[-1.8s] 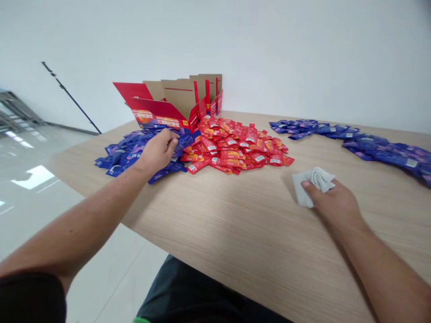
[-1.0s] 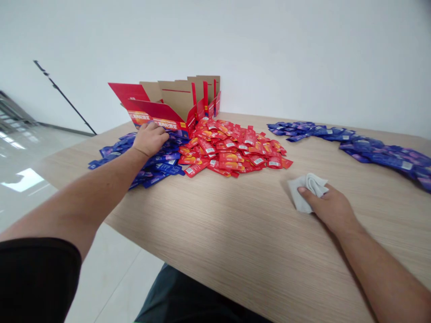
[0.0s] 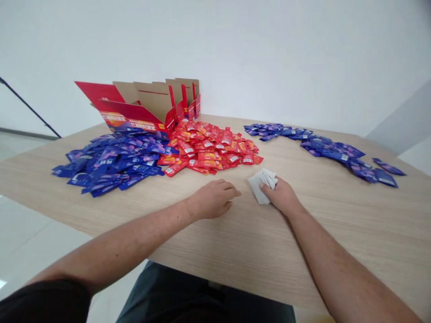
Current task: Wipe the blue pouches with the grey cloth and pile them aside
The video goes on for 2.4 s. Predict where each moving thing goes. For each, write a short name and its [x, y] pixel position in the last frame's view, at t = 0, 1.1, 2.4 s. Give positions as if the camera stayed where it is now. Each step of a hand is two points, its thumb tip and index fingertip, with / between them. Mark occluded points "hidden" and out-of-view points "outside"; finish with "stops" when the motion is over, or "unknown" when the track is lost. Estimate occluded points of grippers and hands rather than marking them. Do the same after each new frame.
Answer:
folded grey cloth: [261, 185] [242, 192] [227, 175]
left hand: [230, 203]/[240, 197] [240, 200]/[249, 187] [252, 124]/[249, 117]
right hand: [261, 184]/[261, 182] [239, 197]/[237, 190] [288, 144]/[287, 140]

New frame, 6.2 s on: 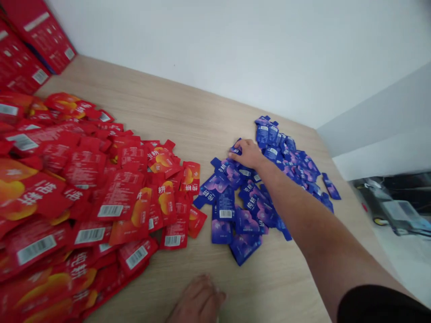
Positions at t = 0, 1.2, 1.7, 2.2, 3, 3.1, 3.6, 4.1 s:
folded grey cloth: outside outside outside outside outside outside outside [137, 301]
bunch of blue pouches: [259, 187] [268, 204] [275, 214] [276, 241] [274, 211] [276, 215] outside outside
left hand: [209, 303]/[225, 301] outside/[228, 313] [219, 322]/[223, 309] outside/[222, 311] outside/[226, 321] outside outside outside
right hand: [229, 153]/[234, 147] [211, 188]/[210, 176] [232, 211]/[227, 200] [253, 236]/[245, 222] [234, 193]/[238, 178] [234, 201]/[238, 185] [238, 313]/[235, 276] outside

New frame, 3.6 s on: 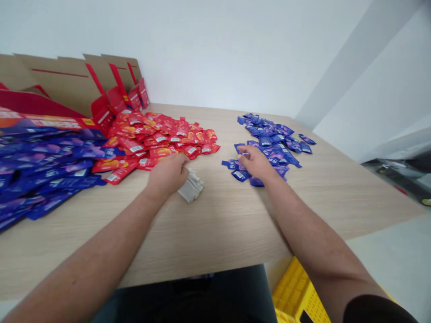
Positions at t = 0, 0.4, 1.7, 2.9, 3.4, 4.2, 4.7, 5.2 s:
folded grey cloth: [191, 186] [189, 184] [207, 190] hidden [215, 183] [205, 182] [212, 181] [210, 181]
blue pouch: hidden [235, 165] [235, 165] [204, 169] [190, 202] [191, 183] [194, 198] [194, 201]
left hand: [182, 168]/[186, 166] [177, 179]/[179, 174] [216, 156]/[211, 162] [192, 165]/[192, 165] [194, 177]/[191, 177] [189, 174]/[187, 180] [195, 185]/[190, 188] [195, 186]/[191, 189]
right hand: [238, 156]/[235, 148] [198, 178]/[200, 163] [204, 190]/[208, 187] unknown

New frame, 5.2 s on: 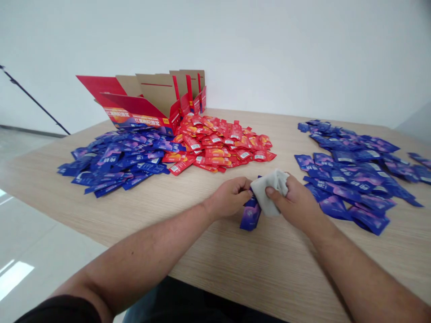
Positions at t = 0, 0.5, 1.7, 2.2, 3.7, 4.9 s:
folded grey cloth: [269, 191] [267, 190] [267, 192] [265, 194] [252, 204] [257, 198]
blue pouch: [252, 210] [253, 212] [254, 212] [255, 217] [251, 180] [254, 192]
left hand: [253, 194]/[248, 195] [253, 195]/[248, 197] [255, 194]/[250, 197] [253, 198]/[251, 199] [245, 181]/[240, 181] [250, 189]/[244, 186]
right hand: [266, 188]/[268, 186] [265, 188]/[266, 185] [266, 188]/[268, 186] [265, 189]/[269, 186] [251, 206]/[254, 198] [253, 200]/[255, 192]

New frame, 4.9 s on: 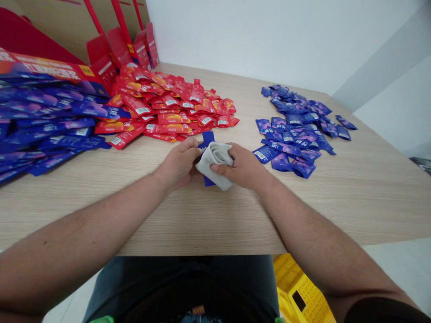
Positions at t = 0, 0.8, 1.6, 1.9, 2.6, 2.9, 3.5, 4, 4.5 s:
folded grey cloth: [215, 164] [236, 149] [222, 151] [231, 144] [218, 159] [209, 173] [207, 181] [234, 156] [236, 145]
blue pouch: [208, 157] [212, 155] [208, 155] [213, 169] [209, 171] [208, 146] [207, 146] [208, 150] [155, 147]
left hand: [207, 155]/[200, 153] [204, 146]/[199, 146] [206, 144]/[203, 148] [211, 159]/[204, 160] [212, 157]/[203, 156] [203, 152]/[198, 151] [200, 147]/[196, 145] [204, 154]/[205, 149] [143, 149]/[142, 150]
right hand: [210, 166]/[214, 159] [231, 141]/[228, 141] [217, 149]/[220, 144] [222, 145]/[227, 138] [215, 156]/[218, 150] [207, 175]/[211, 167] [208, 181]/[210, 172] [227, 155]/[224, 149] [229, 142]/[232, 139]

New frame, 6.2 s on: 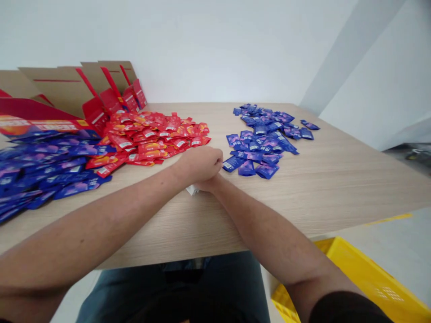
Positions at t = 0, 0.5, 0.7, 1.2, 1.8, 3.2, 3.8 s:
folded grey cloth: hidden hidden [194, 192] [182, 188] [193, 167] [193, 165] [195, 162]
blue pouch: [232, 163] [228, 170] [222, 165] [201, 146] [180, 184] [178, 190] [180, 189]
left hand: [218, 163]/[217, 165] [238, 172]/[233, 160] unknown

